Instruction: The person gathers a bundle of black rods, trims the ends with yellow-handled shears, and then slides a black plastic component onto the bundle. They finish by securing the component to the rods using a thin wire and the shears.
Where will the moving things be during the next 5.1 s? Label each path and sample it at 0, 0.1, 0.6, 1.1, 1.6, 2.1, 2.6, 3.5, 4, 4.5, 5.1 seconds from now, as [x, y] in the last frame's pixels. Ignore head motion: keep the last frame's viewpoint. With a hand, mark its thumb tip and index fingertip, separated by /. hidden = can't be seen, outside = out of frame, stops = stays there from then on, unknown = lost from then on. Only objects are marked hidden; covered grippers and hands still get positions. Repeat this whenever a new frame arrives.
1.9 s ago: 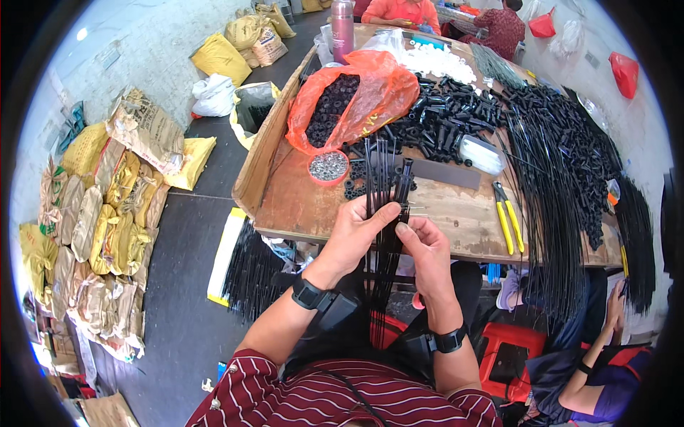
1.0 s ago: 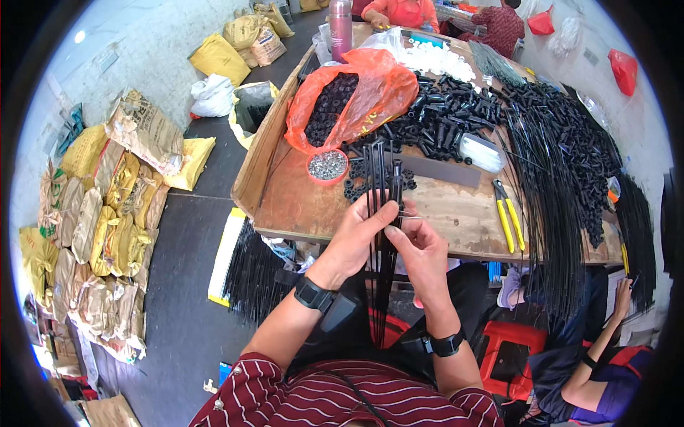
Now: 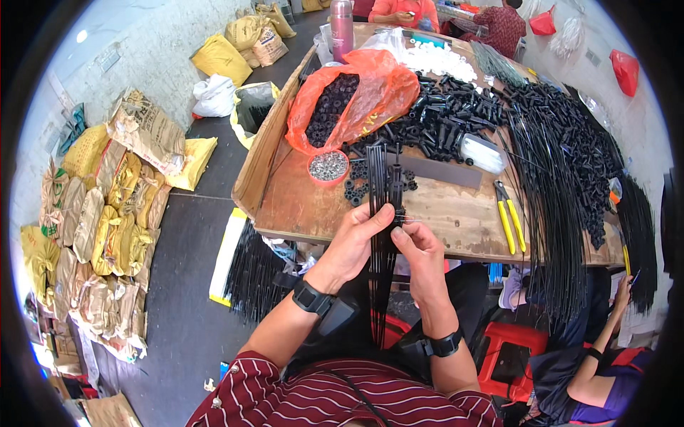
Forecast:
bundle of black rods: [383, 239] [381, 240] [383, 241] [386, 241] [385, 245] [386, 243] [390, 246] [387, 244] [392, 244] stops
yellow-handled shears: [508, 213] [508, 213] [508, 213] [508, 213] [508, 213] [508, 213] [508, 213] [504, 208] [454, 255] [444, 257] [442, 267]
left hand: [383, 206]/[398, 207] [384, 208]/[399, 209] [387, 212]/[404, 208] [395, 213]/[407, 210] [397, 220]/[409, 216] [402, 220]/[411, 213] [402, 212]/[417, 215] [400, 213]/[413, 209] [406, 207]/[416, 210] [411, 207]/[420, 212] [414, 210]/[423, 220]
right hand: [393, 232]/[391, 233] [393, 232]/[391, 233] [397, 230]/[398, 238] [402, 233]/[400, 231] [396, 247]/[395, 254] [416, 255]/[415, 259] [412, 236]/[427, 228] [487, 214]/[496, 203] [449, 260]/[446, 247] [451, 265]/[448, 227] [434, 293]/[439, 258]

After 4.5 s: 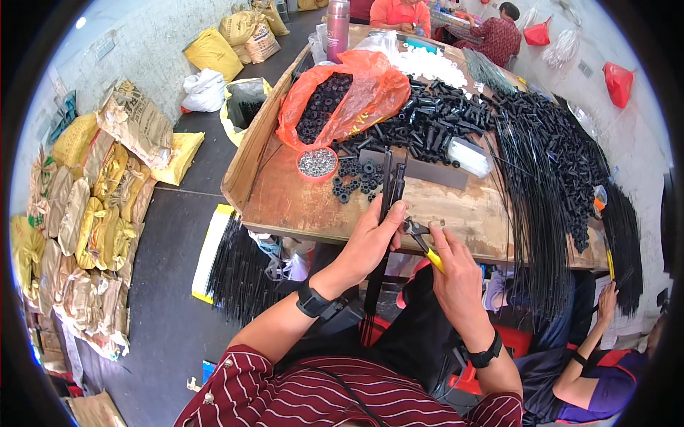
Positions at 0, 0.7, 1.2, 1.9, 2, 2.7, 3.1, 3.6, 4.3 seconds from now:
yellow-handled shears: [432, 253] [430, 262] [431, 246] [431, 248] [427, 261] [428, 268] [431, 270] [438, 263] [437, 260]
left hand: [400, 204]/[408, 209] [403, 207]/[410, 217] [394, 202]/[402, 214] [394, 203]/[404, 214] [396, 206]/[407, 218] [400, 213]/[413, 226] [398, 213]/[413, 227] [399, 213]/[410, 223] [401, 219]/[410, 227]
right hand: [436, 263]/[435, 225] [421, 289]/[426, 256] [437, 270]/[443, 230] [444, 272]/[448, 239] [438, 273]/[428, 265] [438, 272]/[424, 291] [439, 274]/[435, 294] [439, 277]/[440, 281] [447, 273]/[434, 264]

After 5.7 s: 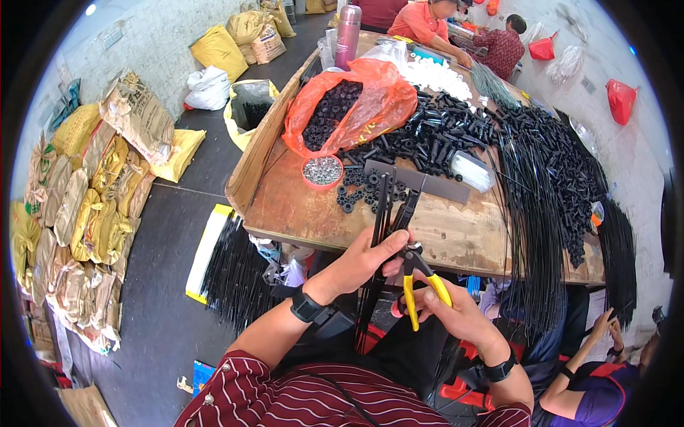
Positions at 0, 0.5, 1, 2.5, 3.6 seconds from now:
yellow-handled shears: [421, 282] [422, 283] [430, 272] [436, 261] [422, 265]
left hand: [404, 236]/[411, 242] [400, 227]/[411, 236] [399, 224]/[411, 231] [389, 209]/[399, 233] [386, 200]/[403, 227]
right hand: [425, 292]/[412, 275] [409, 322]/[406, 289] [432, 307]/[437, 255] [448, 288]/[461, 246] [428, 303]/[435, 262]

